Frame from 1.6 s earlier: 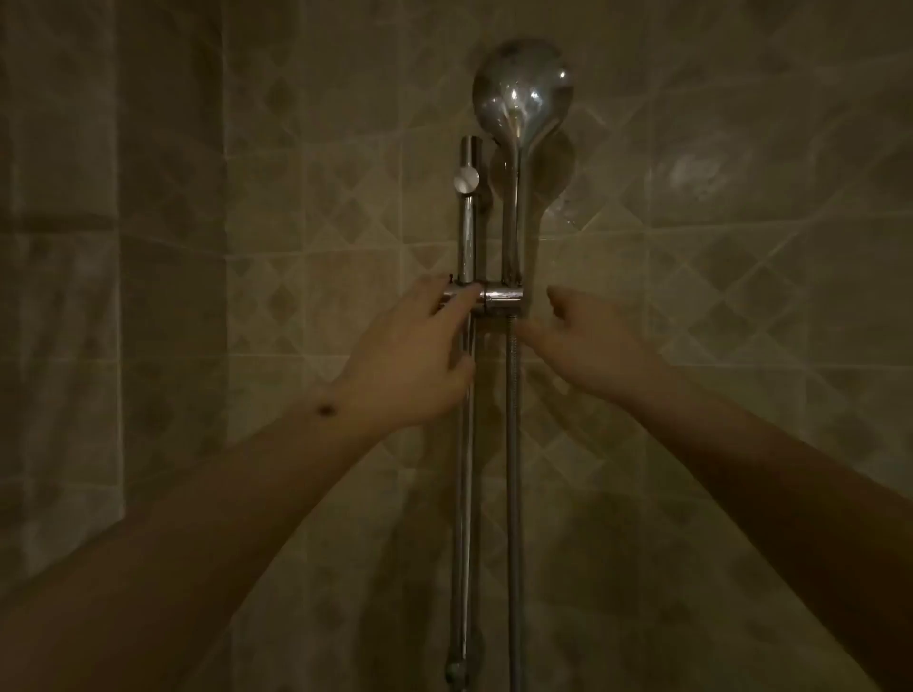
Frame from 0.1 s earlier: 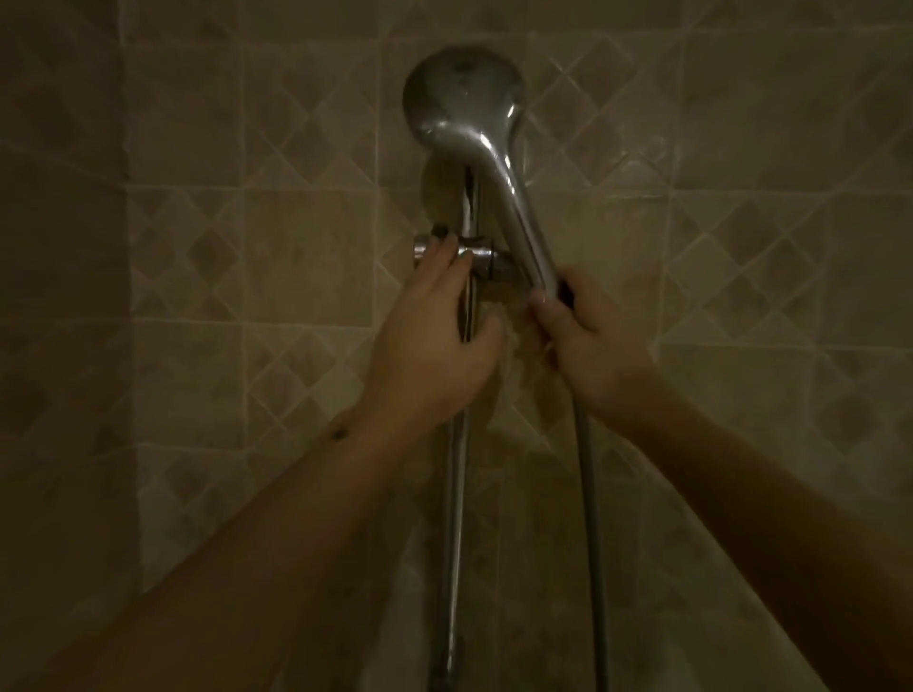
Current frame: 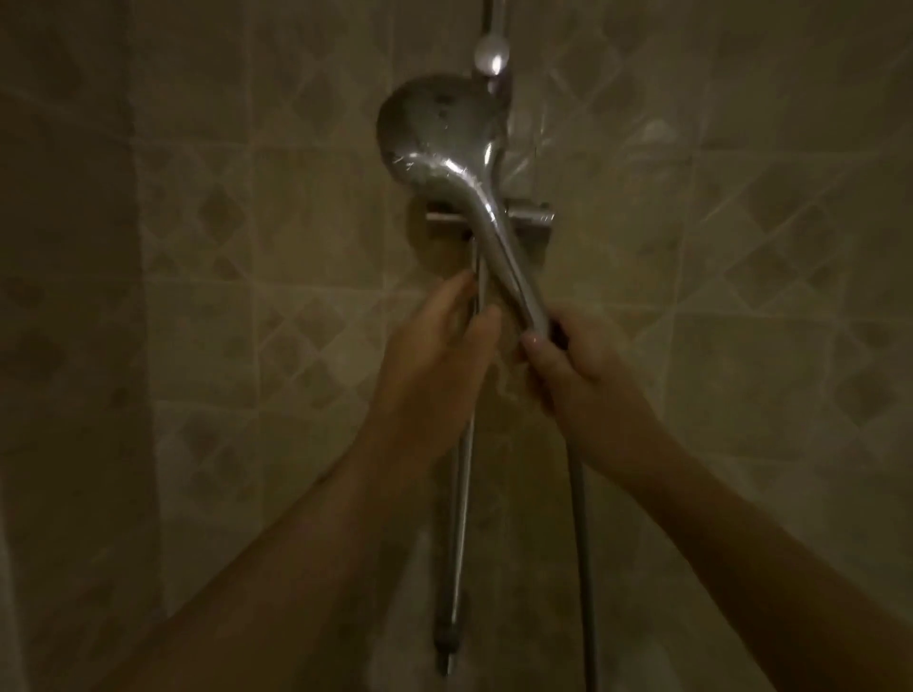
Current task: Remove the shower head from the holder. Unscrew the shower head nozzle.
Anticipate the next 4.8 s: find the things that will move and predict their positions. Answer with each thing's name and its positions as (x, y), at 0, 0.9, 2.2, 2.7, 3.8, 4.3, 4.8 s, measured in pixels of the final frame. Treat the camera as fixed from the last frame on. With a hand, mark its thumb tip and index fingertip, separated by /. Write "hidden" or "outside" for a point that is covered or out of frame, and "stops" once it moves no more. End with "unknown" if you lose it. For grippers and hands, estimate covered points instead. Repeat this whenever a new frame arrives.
chrome handheld shower head: (471, 193) outside outside outside outside outside outside
flexible metal shower hose: (582, 542) outside outside outside outside outside outside
left hand: (496, 306)/(516, 282) outside outside outside outside outside outside
right hand: (527, 329)/(510, 330) outside outside outside outside outside outside

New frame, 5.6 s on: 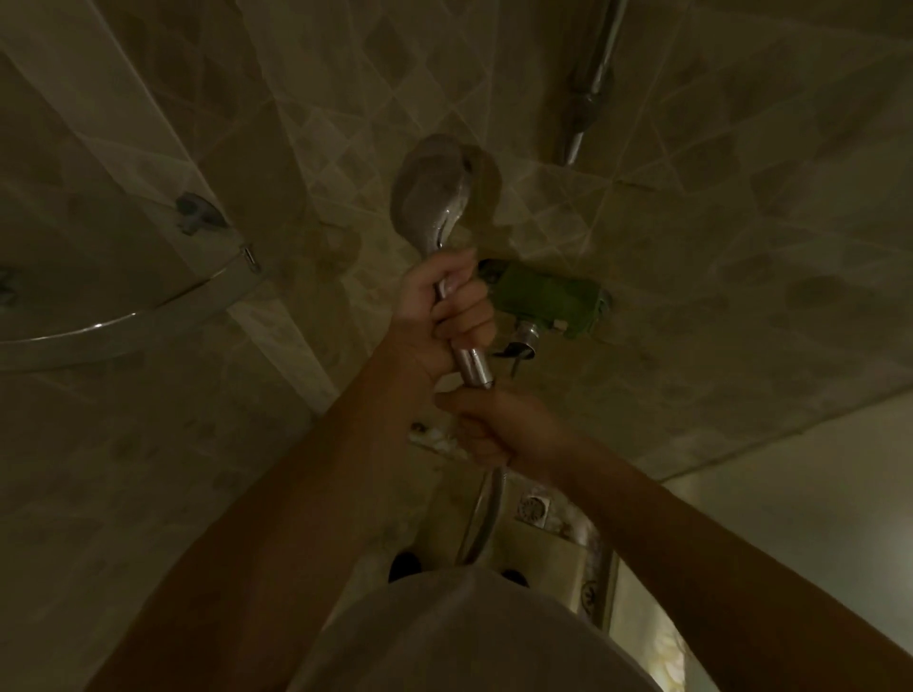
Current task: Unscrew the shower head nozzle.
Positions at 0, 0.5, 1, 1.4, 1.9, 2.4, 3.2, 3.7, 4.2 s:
chrome handheld shower head: (435, 245) (446, 231) (449, 247) (431, 247) (438, 273) (439, 281) (461, 281) (462, 290) (475, 270)
flexible metal shower hose: (482, 535) (492, 492) (495, 523) (485, 523) (494, 553) (499, 532) (498, 525) (493, 530) (494, 549)
left hand: (490, 259)/(465, 292) (484, 244)/(478, 273) (481, 223)/(507, 263) (476, 250)/(465, 295) (493, 294)/(476, 334) (493, 308)/(464, 336) (513, 299)/(477, 334) (504, 283)/(502, 311) (523, 283)/(510, 311)
right hand: (435, 401)/(473, 404) (457, 397)/(474, 395) (438, 411)/(489, 413) (442, 414)/(481, 425) (434, 426)/(489, 433) (445, 428)/(476, 435) (452, 423)/(484, 440) (486, 422)/(498, 441) (457, 409)/(489, 428)

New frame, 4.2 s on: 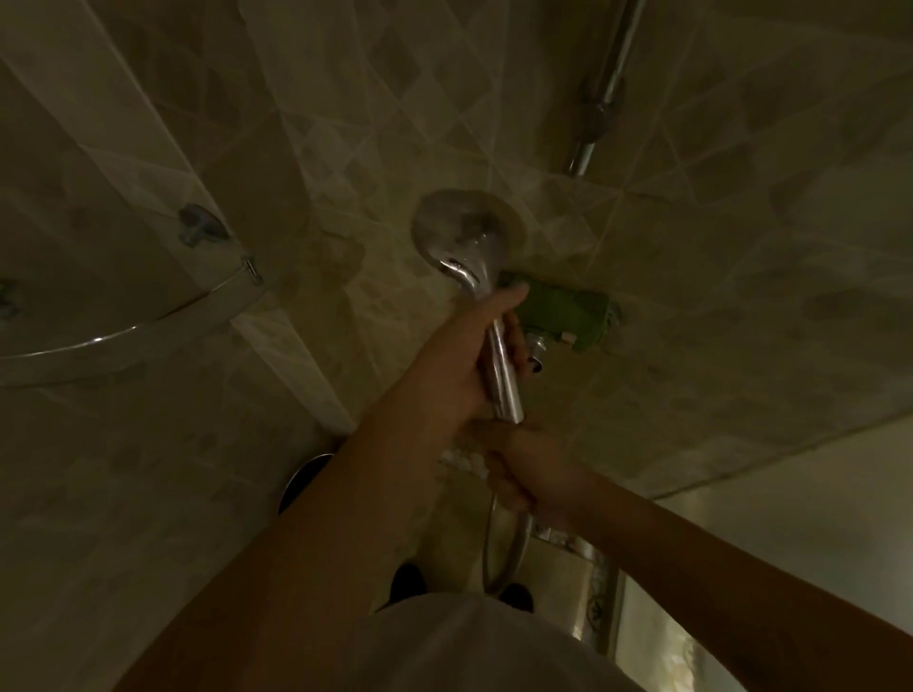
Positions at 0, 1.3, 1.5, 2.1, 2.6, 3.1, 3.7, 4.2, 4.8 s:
chrome handheld shower head: (482, 284) (512, 271) (532, 291) (469, 318) (433, 342) (449, 324) (424, 328) (426, 311) (420, 292)
flexible metal shower hose: (502, 578) (513, 555) (528, 564) (547, 540) (525, 548) (538, 540) (526, 529) (512, 525) (508, 546)
left hand: (532, 298)/(518, 327) (564, 305)/(516, 338) (585, 340)/(536, 366) (531, 341)/(532, 354) (484, 351)/(484, 369) (496, 323)/(487, 353) (463, 304)/(484, 297) (467, 300)/(464, 305) (477, 282)/(473, 311)
right hand: (463, 428)/(496, 448) (464, 431)/(520, 446) (480, 456)/(527, 471) (494, 446)/(518, 455) (497, 439)/(510, 458) (483, 439)/(506, 447) (476, 456)/(517, 445) (512, 389)/(515, 392) (492, 394)/(498, 401)

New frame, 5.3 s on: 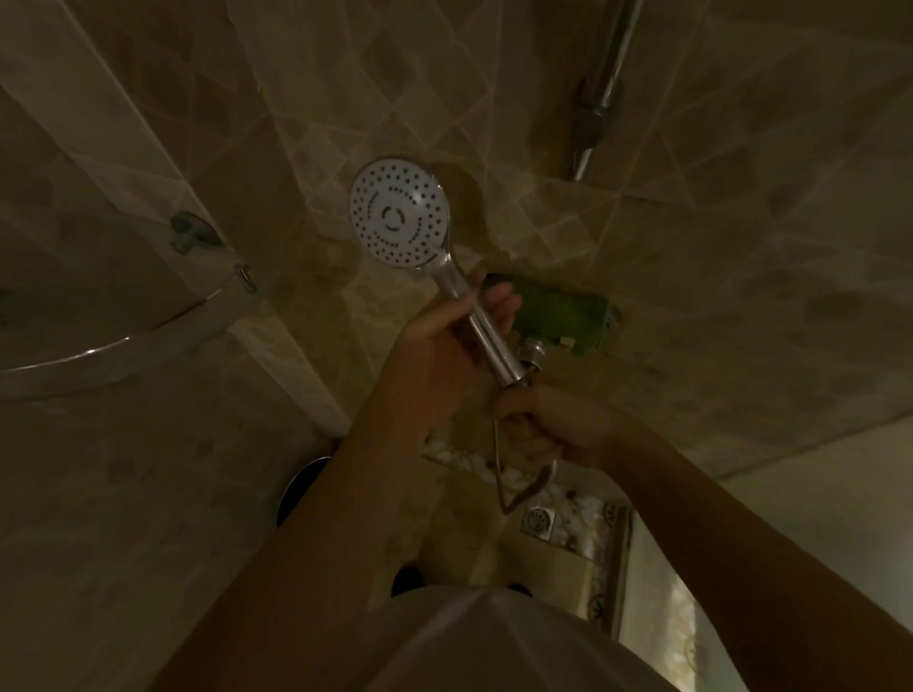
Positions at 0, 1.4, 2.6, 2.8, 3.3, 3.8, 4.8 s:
chrome handheld shower head: (439, 267) (425, 290) (441, 291) (439, 293) (441, 303) (418, 306) (481, 295)
flexible metal shower hose: (515, 502) (511, 541) (508, 528) (508, 517) (499, 554) (518, 526) (509, 545)
left hand: (480, 295)/(494, 279) (479, 320)/(466, 297) (476, 312)/(475, 286) (492, 322)/(475, 310) (474, 308)/(475, 312) (466, 290)/(461, 334) (520, 301)/(514, 333)
right hand: (486, 414)/(524, 410) (484, 398)/(494, 399) (476, 407)/(483, 416) (464, 423)/(472, 422) (485, 420)/(495, 436) (460, 446)/(483, 450) (484, 427)/(483, 444)

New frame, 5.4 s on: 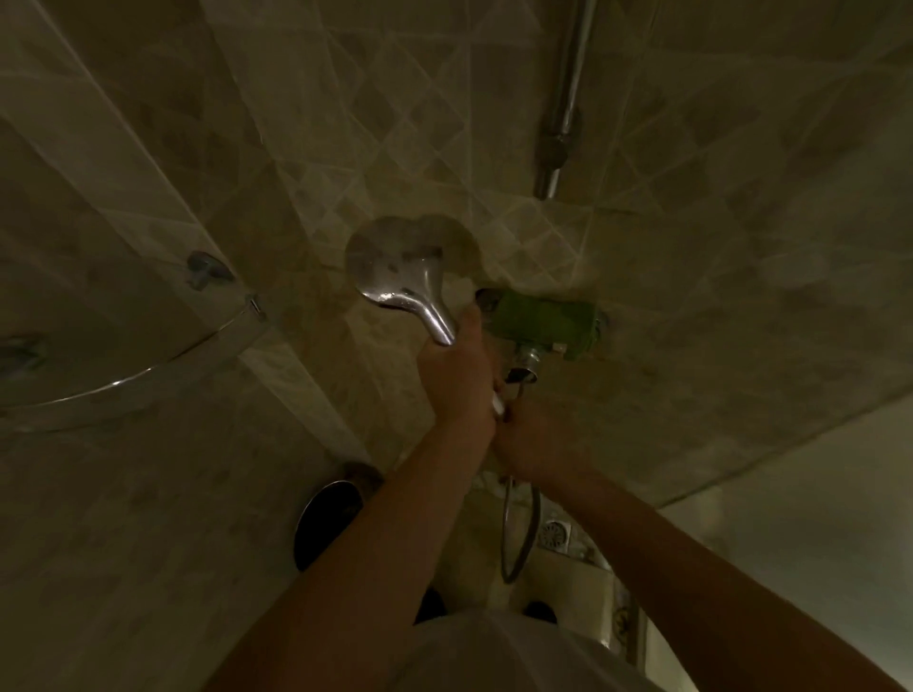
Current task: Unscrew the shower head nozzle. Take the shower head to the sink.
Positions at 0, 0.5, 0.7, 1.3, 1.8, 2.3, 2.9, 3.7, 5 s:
chrome handheld shower head: (431, 311) (445, 278) (413, 315) (429, 302) (431, 244) outside hidden hidden hidden
flexible metal shower hose: (514, 574) (519, 550) (514, 566) (521, 558) (541, 516) (636, 324) outside outside outside
left hand: (477, 307)/(478, 343) (502, 293)/(488, 330) (468, 305)/(473, 329) (484, 297)/(480, 335) (483, 261)/(469, 295) outside unknown
right hand: (480, 415)/(480, 425) (474, 430)/(503, 433) (492, 406)/(496, 425) (483, 438)/(515, 441) (539, 356)/(564, 377) outside unknown

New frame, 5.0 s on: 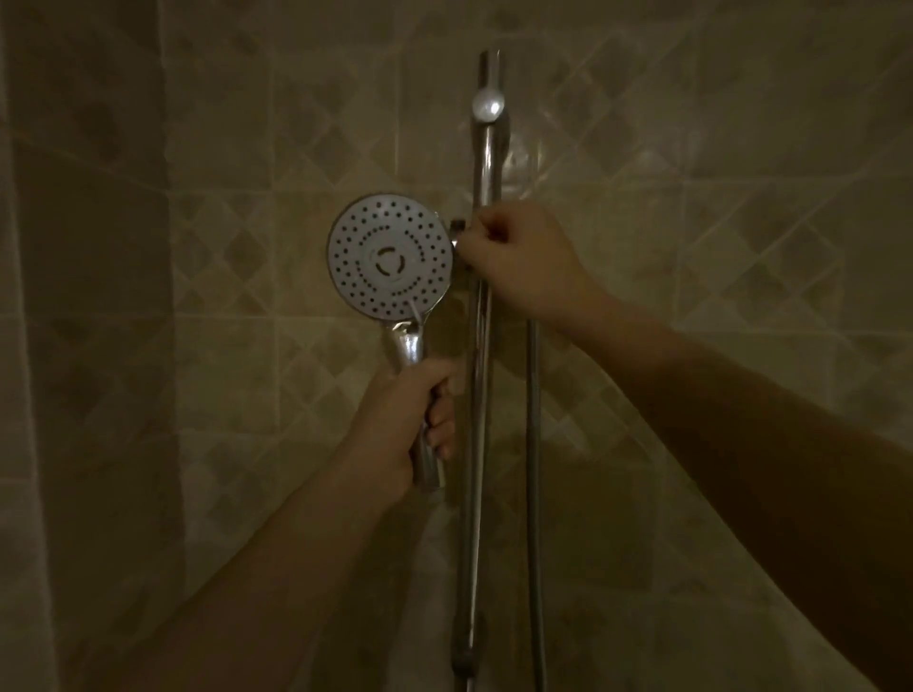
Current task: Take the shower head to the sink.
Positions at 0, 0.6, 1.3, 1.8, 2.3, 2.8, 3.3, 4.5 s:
chrome handheld shower head: (405, 328) outside hidden hidden hidden hidden hidden hidden
flexible metal shower hose: (535, 499) (537, 656) (537, 656) hidden hidden hidden hidden hidden
left hand: (463, 371)/(443, 393) outside unknown
right hand: (461, 237)/(485, 264) outside outside unknown

